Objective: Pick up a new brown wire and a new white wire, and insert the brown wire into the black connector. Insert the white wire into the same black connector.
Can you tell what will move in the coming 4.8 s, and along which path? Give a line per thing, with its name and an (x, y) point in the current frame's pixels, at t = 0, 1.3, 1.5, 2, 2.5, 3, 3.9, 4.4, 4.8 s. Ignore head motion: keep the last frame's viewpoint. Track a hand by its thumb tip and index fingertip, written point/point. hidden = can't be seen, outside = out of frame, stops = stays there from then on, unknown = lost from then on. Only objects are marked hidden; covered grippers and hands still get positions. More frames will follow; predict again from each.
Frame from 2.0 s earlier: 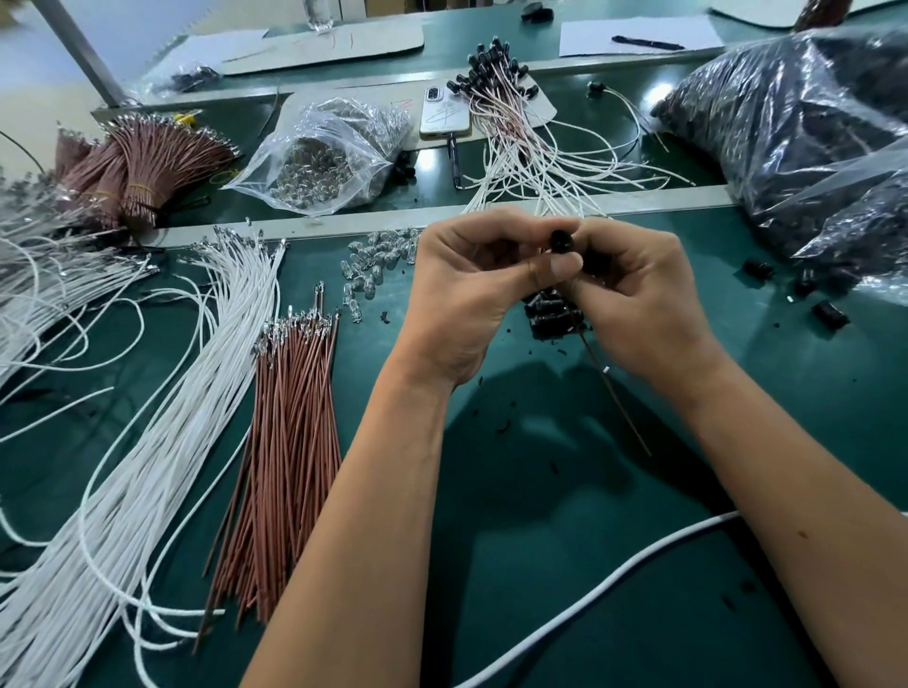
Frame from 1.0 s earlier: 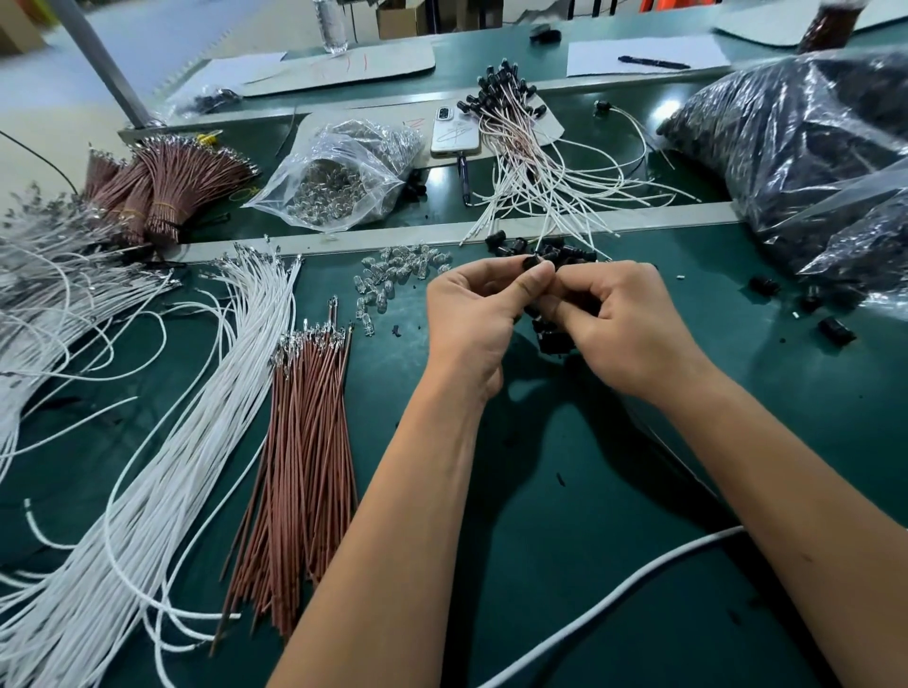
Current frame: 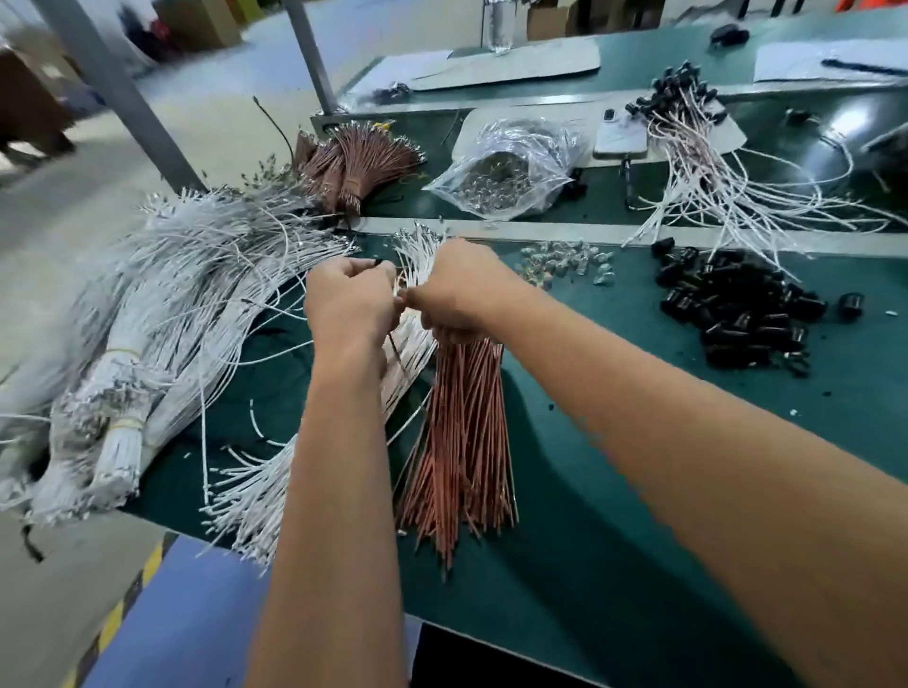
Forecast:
black cylindrical connector: hidden hidden hidden (711, 262) (708, 300) (707, 299) (713, 311) (713, 308) (735, 305)
brown wire: (394, 349) (647, 376) (666, 399) (651, 420) (645, 410) (659, 401) (636, 410) (630, 411) (605, 420)
thin white wire: (409, 315) (786, 223) (711, 278) (799, 248) outside outside (869, 167) (845, 168) (824, 185)
left hand: (390, 271)/(390, 273) (779, 264)/(781, 263) (737, 248)/(741, 247) (717, 286)/(711, 275) (716, 331)/(727, 299) (730, 334)/(731, 295) (720, 349)/(731, 309) (729, 342)/(729, 306) (736, 326)/(747, 313)
right hand: (401, 290)/(430, 309) (750, 93)/(746, 124) (762, 182)/(746, 242) (766, 272)/(773, 285) (801, 247)/(816, 244) (794, 249)/(806, 244) (754, 275)/(769, 276) (740, 284)/(758, 287) (734, 295)/(757, 302)

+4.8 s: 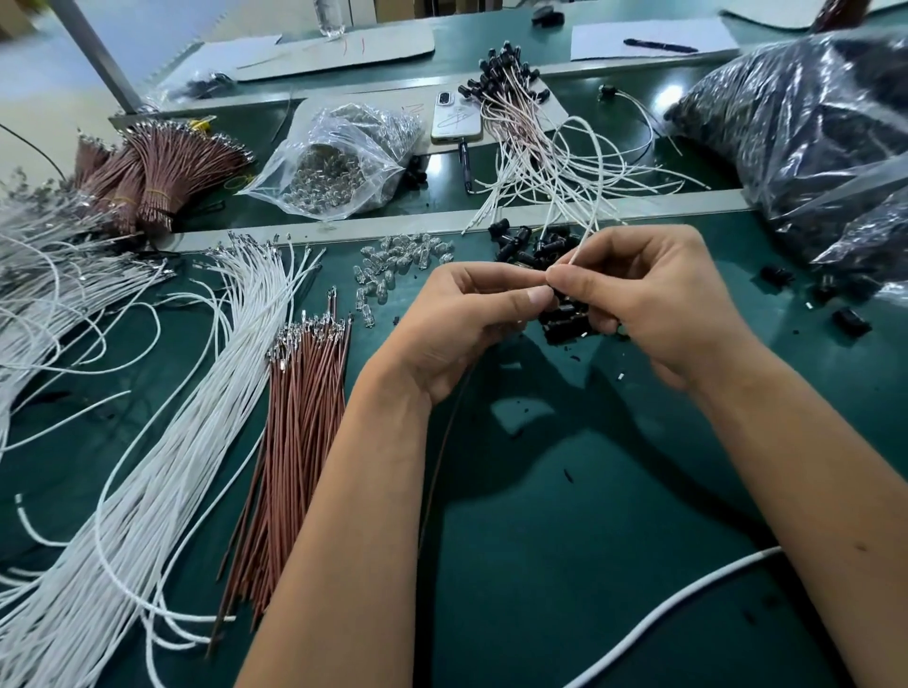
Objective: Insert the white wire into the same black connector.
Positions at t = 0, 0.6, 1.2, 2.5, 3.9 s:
black cylindrical connector: (548, 284) (517, 234) (483, 229) (552, 235) (545, 228)
brown wire: (448, 426) (534, 400) (479, 376) (495, 371) (513, 373)
thin white wire: (594, 156) (532, 267) (538, 391) (619, 462) (657, 446)
left hand: (551, 305)/(559, 291) (513, 243)/(521, 242) (480, 233)/(495, 231) (549, 268)/(553, 237) (553, 260)/(544, 236)
right hand: (544, 274)/(563, 279) (531, 293)/(545, 310) (535, 407)/(562, 432) (549, 288)/(549, 292) (551, 269)/(549, 287)

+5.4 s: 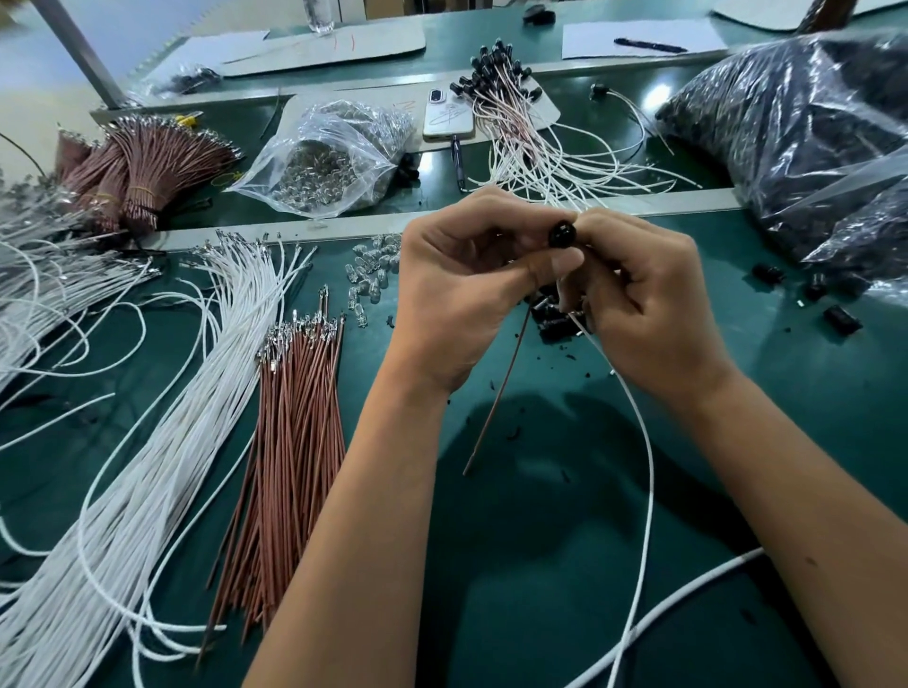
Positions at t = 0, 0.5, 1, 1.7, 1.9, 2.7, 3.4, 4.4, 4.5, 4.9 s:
black cylindrical connector: (562, 234) (564, 239) (561, 247) (557, 252) (559, 254) (553, 253) (540, 239) (288, 198) (362, 203) (546, 261)
brown wire: (512, 362) (506, 361) (510, 356) (501, 366) (507, 365) (523, 371) (523, 370) (354, 398) (371, 395) hidden
thin white wire: (650, 454) (648, 456) (653, 430) (675, 455) (687, 466) (699, 467) (703, 481) (515, 419) (524, 434) (544, 472)
small clear glass bulb: hidden hidden hidden hidden hidden hidden hidden hidden (396, 270) (582, 228)
left hand: (572, 271)/(559, 199) (574, 272)/(563, 195) (571, 279)/(561, 207) (577, 289)/(560, 250) (578, 287)/(559, 255) (574, 288)/(553, 256) (554, 273)/(543, 244) (309, 208)/(311, 215) (381, 220)/(379, 225) (544, 288)/(550, 255)
right hand: (570, 250)/(550, 257) (570, 251)/(538, 252) (566, 255)/(547, 236) (573, 268)/(561, 282) (575, 273)/(566, 288) (563, 264)/(547, 285) (530, 270)/(538, 300) (362, 297)/(385, 293) (391, 276)/(412, 284) (587, 231)/(591, 227)

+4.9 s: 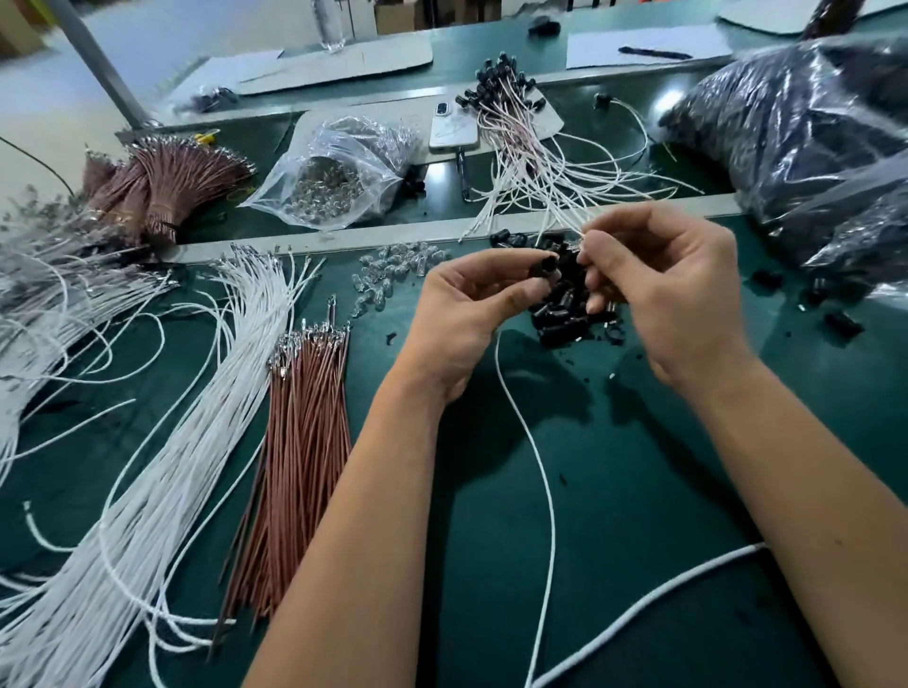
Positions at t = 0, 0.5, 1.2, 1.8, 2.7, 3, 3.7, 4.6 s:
black cylindrical connector: (543, 270) (538, 268) (531, 279) (534, 288) (544, 298) (545, 297) (540, 294) (544, 275)
thin white wire: (543, 475) (567, 473) (570, 477) (564, 488) (553, 499) (546, 494) (553, 485) (575, 478)
small clear glass bulb: (577, 237) (563, 249) (545, 274) (548, 283) (556, 292) (556, 292) hidden (555, 267)
left hand: (542, 295)/(547, 264) (533, 294)/(542, 260) (529, 303)/(532, 255) (531, 307)/(536, 267) (536, 314)/(544, 282) (533, 310)/(543, 278) (531, 316)/(539, 288) (540, 296)/(541, 267)
right hand: (583, 240)/(586, 236) (575, 243)/(576, 239) (557, 275)/(558, 273) (560, 286)/(558, 281) (565, 302)/(567, 300) (565, 301)/(568, 298) (554, 283)/(555, 283) (561, 269)/(559, 267)

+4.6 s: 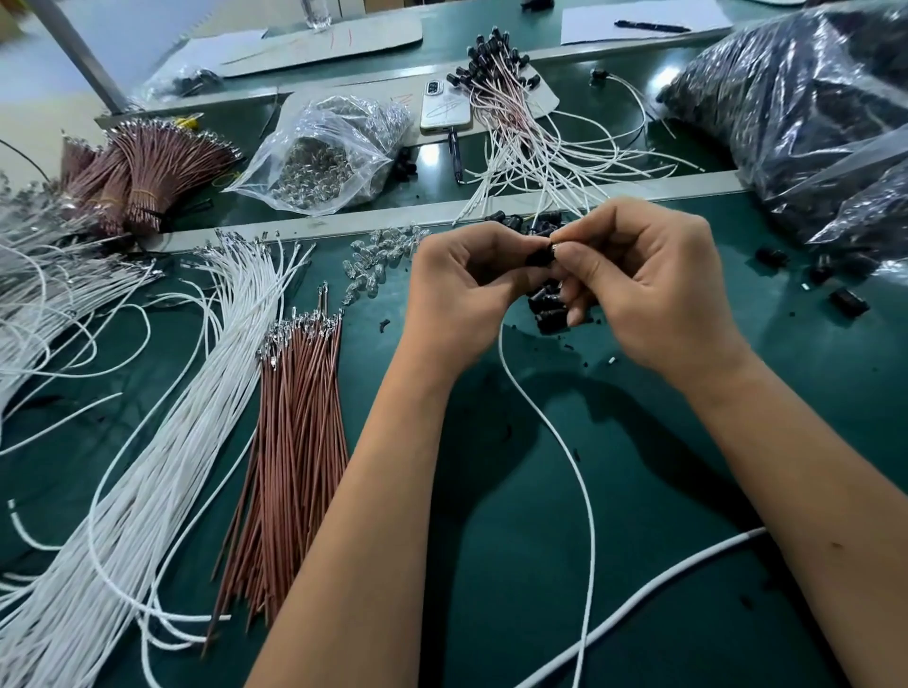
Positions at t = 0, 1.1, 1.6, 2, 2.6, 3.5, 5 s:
black cylindrical connector: (541, 257) (550, 263) (550, 251) (534, 270) (515, 244) (523, 237) (549, 258)
thin white wire: (575, 465) (568, 476) (561, 470) (558, 483) (621, 446) (647, 446) (608, 466)
small clear glass bulb: (552, 248) (560, 250) (561, 238) (574, 246) (549, 229) (571, 221) (557, 244)
left hand: (537, 279)/(538, 249) (547, 284)/(538, 259) (541, 274)/(537, 258) (538, 287)/(531, 268) (520, 273)/(508, 245) (531, 271)/(512, 238) (534, 277)/(536, 248)
right hand: (559, 250)/(557, 248) (566, 255)/(563, 255) (569, 231)/(562, 239) (583, 237)/(581, 252) (566, 223)/(563, 223) (588, 219)/(579, 221) (557, 237)/(562, 250)

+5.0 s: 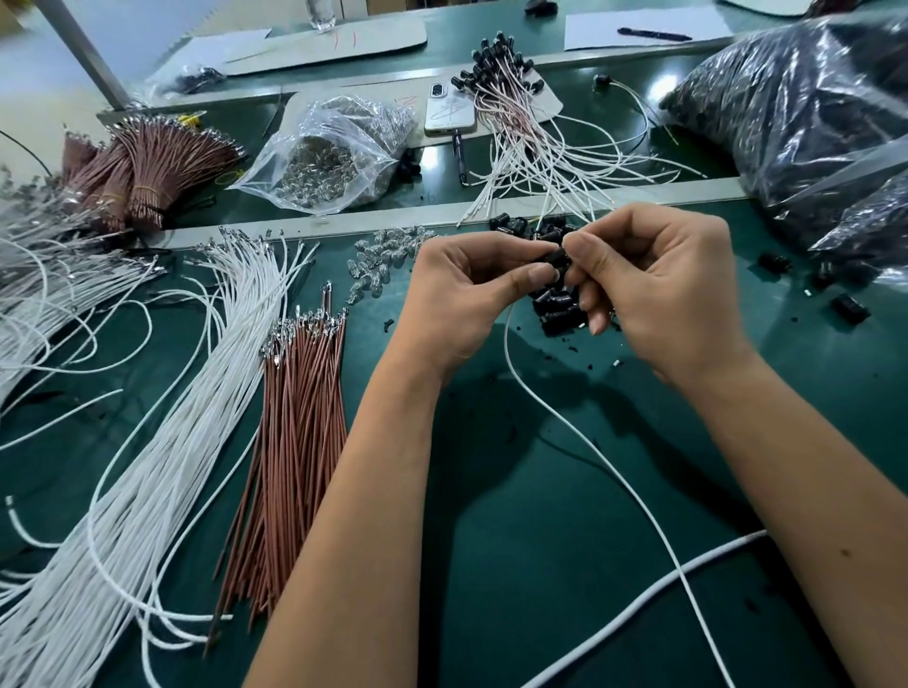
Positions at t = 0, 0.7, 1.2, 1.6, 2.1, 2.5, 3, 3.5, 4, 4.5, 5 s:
black cylindrical connector: (556, 260) (554, 265) (552, 263) (560, 263) (562, 262) (563, 264) (571, 255) (537, 224) (543, 213) (558, 242) (546, 240)
brown wire: hidden hidden hidden hidden hidden hidden hidden hidden hidden (544, 399) (605, 380)
thin white wire: (613, 468) (614, 475) (606, 474) (607, 475) (607, 477) (608, 475) (591, 470) (602, 453) (630, 445) (699, 438) (697, 419)
left hand: (541, 278)/(543, 250) (545, 286)/(545, 249) (545, 284)/(540, 244) (550, 286)/(544, 250) (556, 283)/(548, 256) (559, 287)/(549, 267) (561, 273)/(555, 261) (532, 247)/(529, 224) (543, 241)/(539, 224) (556, 251)/(561, 246) (545, 250)/(539, 248)
right hand: (565, 239)/(570, 252) (568, 250)/(576, 259) (565, 244)/(569, 260) (569, 245)/(576, 259) (573, 242)/(585, 260) (571, 242)/(585, 264) (584, 231)/(598, 251) (636, 208)/(625, 222) (534, 268)/(534, 279) (560, 284)/(557, 305) (552, 271)/(557, 298)

